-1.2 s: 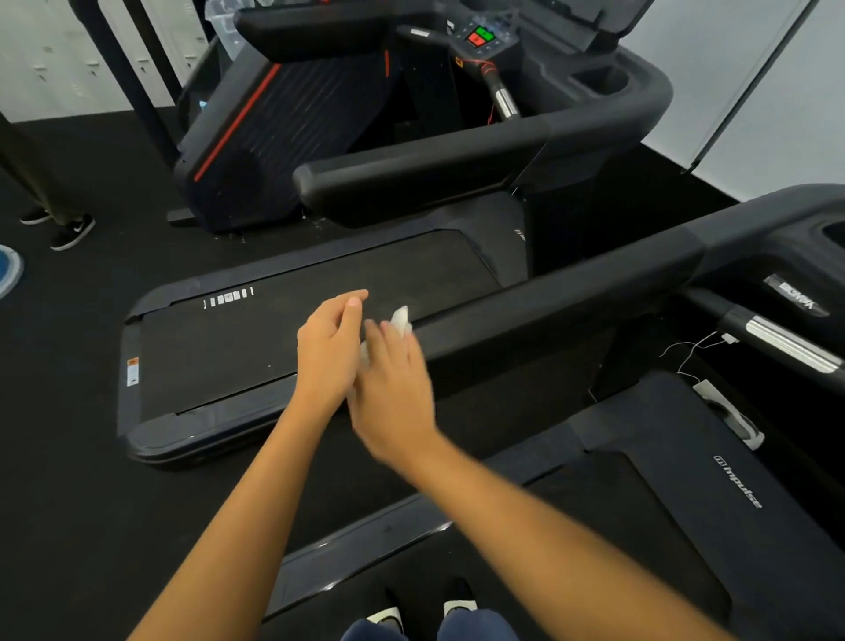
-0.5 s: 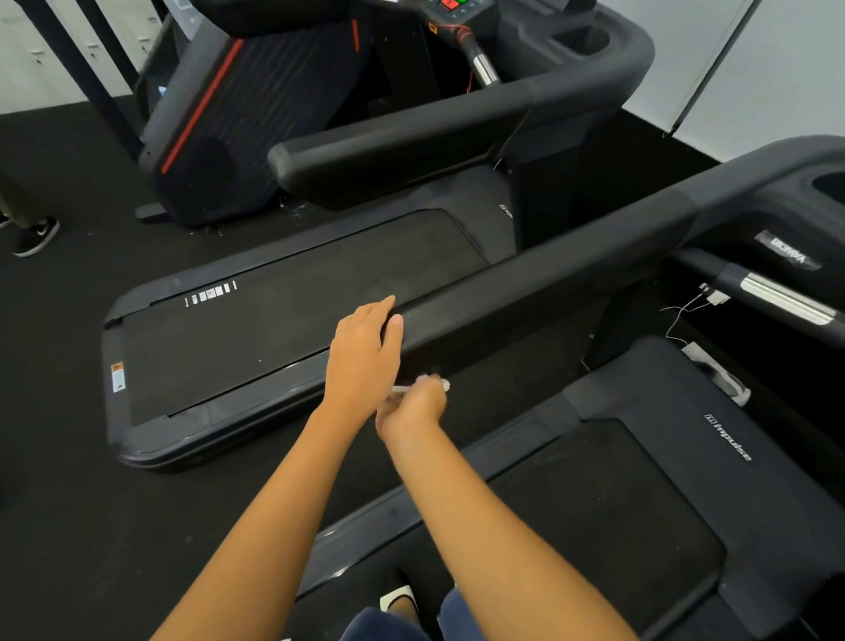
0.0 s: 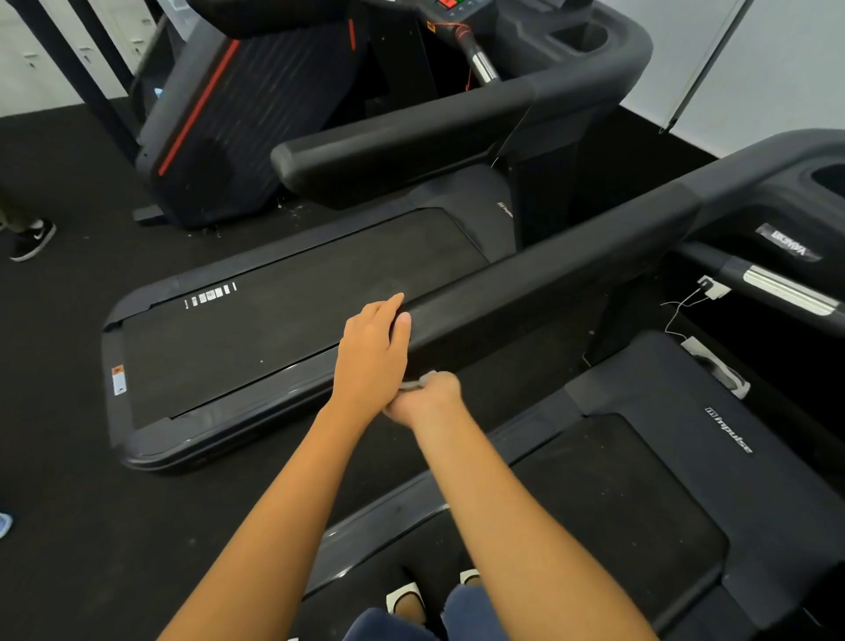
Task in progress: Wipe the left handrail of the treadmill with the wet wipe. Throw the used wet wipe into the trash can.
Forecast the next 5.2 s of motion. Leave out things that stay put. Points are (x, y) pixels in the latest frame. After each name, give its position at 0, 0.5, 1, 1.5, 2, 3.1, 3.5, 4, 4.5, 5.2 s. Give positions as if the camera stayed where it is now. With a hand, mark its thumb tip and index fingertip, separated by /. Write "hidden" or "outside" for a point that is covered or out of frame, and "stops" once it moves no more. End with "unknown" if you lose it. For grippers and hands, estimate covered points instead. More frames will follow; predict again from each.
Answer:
white wet wipe: (417, 382) (491, 356) (574, 328) (568, 287) (557, 252) outside outside outside hidden hidden
left hand: (402, 314)/(398, 293) (400, 316)/(397, 294) (427, 296)/(426, 283) (456, 293)/(446, 274) (465, 288)/(457, 267) outside outside outside unknown
right hand: (431, 374)/(401, 377) (457, 356)/(437, 363) (595, 316)/(572, 305) (573, 267)/(561, 257) (519, 288)/(537, 244) outside outside outside unknown

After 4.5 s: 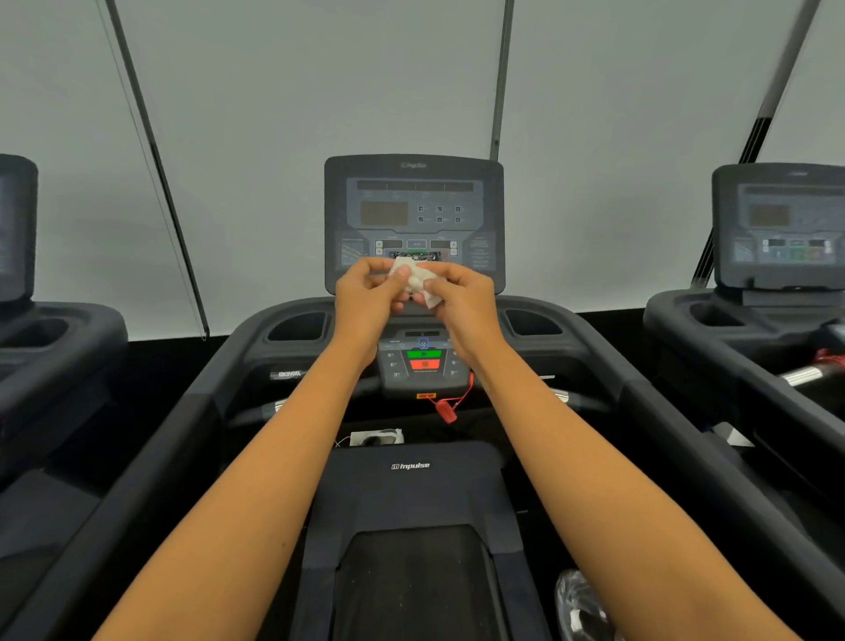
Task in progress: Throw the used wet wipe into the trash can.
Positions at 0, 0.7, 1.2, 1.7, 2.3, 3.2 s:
white wet wipe: (416, 279) (442, 261) (436, 313) (486, 405) (537, 488) (569, 599)
left hand: (405, 270)/(401, 267) (436, 253)/(436, 252) (427, 309)/(432, 309) (465, 399)/(465, 381) (526, 486)/(521, 468) (547, 585)/(544, 560)
right hand: (427, 285)/(420, 267) (447, 262)/(439, 259) (436, 314)/(434, 304) (482, 403)/(486, 394) (538, 487)/(539, 480) (574, 602)/(575, 592)

